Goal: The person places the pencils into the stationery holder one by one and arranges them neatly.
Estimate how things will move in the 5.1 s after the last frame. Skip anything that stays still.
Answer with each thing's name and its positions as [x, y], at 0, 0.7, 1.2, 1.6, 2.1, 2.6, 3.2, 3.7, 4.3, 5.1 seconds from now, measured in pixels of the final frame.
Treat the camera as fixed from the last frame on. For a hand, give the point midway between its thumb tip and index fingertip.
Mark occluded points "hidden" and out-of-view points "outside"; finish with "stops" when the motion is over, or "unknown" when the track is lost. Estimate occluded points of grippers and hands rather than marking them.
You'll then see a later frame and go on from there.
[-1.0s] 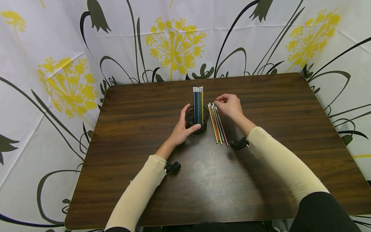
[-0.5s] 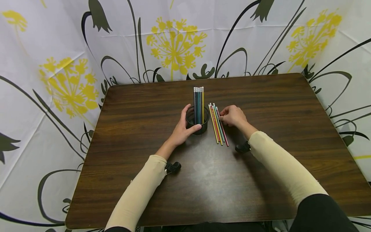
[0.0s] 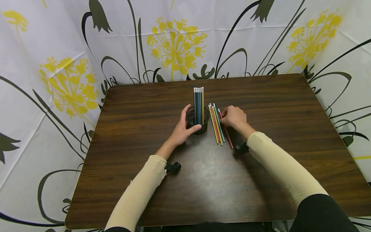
red pencil with eraser: [225, 129] [224, 111] [210, 98] [200, 102] [194, 110] [193, 111] [195, 108] stops
right hand: [215, 119] [215, 100] [204, 89] [195, 92] [187, 104] [187, 107] [187, 103] [186, 103] [187, 103] [211, 112]

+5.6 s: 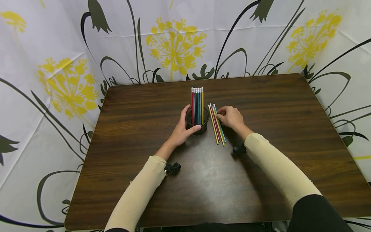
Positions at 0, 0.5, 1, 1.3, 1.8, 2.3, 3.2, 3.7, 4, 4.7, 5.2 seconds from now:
teal pencil with eraser: [220, 123] [223, 125] [225, 118] [222, 100] [213, 98] [206, 105] [203, 108] stops
right hand: [209, 114] [213, 115] [216, 106] [215, 89] [206, 88] [198, 97] [195, 104] [195, 103] [196, 100] [209, 110] [210, 116]

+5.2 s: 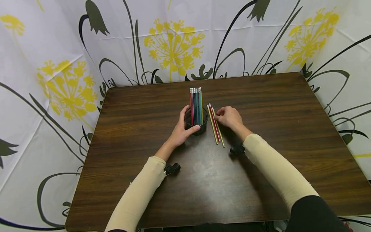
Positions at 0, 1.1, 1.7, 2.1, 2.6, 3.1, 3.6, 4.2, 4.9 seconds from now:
yellow pencil with eraser: [219, 128] [220, 109] [203, 99] [200, 108] stops
right hand: [209, 116] [212, 95] [196, 88] [192, 100] [189, 103] [190, 103] [191, 103] [199, 97] [205, 112]

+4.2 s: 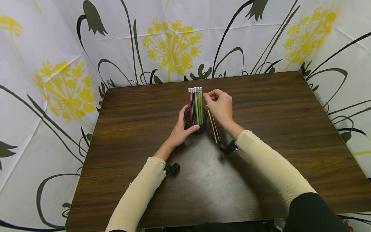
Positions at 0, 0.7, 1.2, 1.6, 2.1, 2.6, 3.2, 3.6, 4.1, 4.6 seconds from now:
red striped pencil with eraser: [214, 124] [214, 123] [217, 124] [218, 121] [214, 93] [201, 99] [195, 108] stops
right hand: [198, 97] [204, 112] [206, 115] [209, 111] [207, 83] [194, 90] [188, 103] stops

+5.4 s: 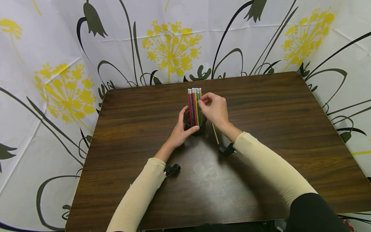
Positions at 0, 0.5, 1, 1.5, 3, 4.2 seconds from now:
yellow and black striped pencil: [213, 126] [213, 126] [214, 126] [216, 112] [190, 109] [191, 109]
right hand: [193, 101] [205, 110] [203, 117] [208, 105] [187, 107] [186, 104]

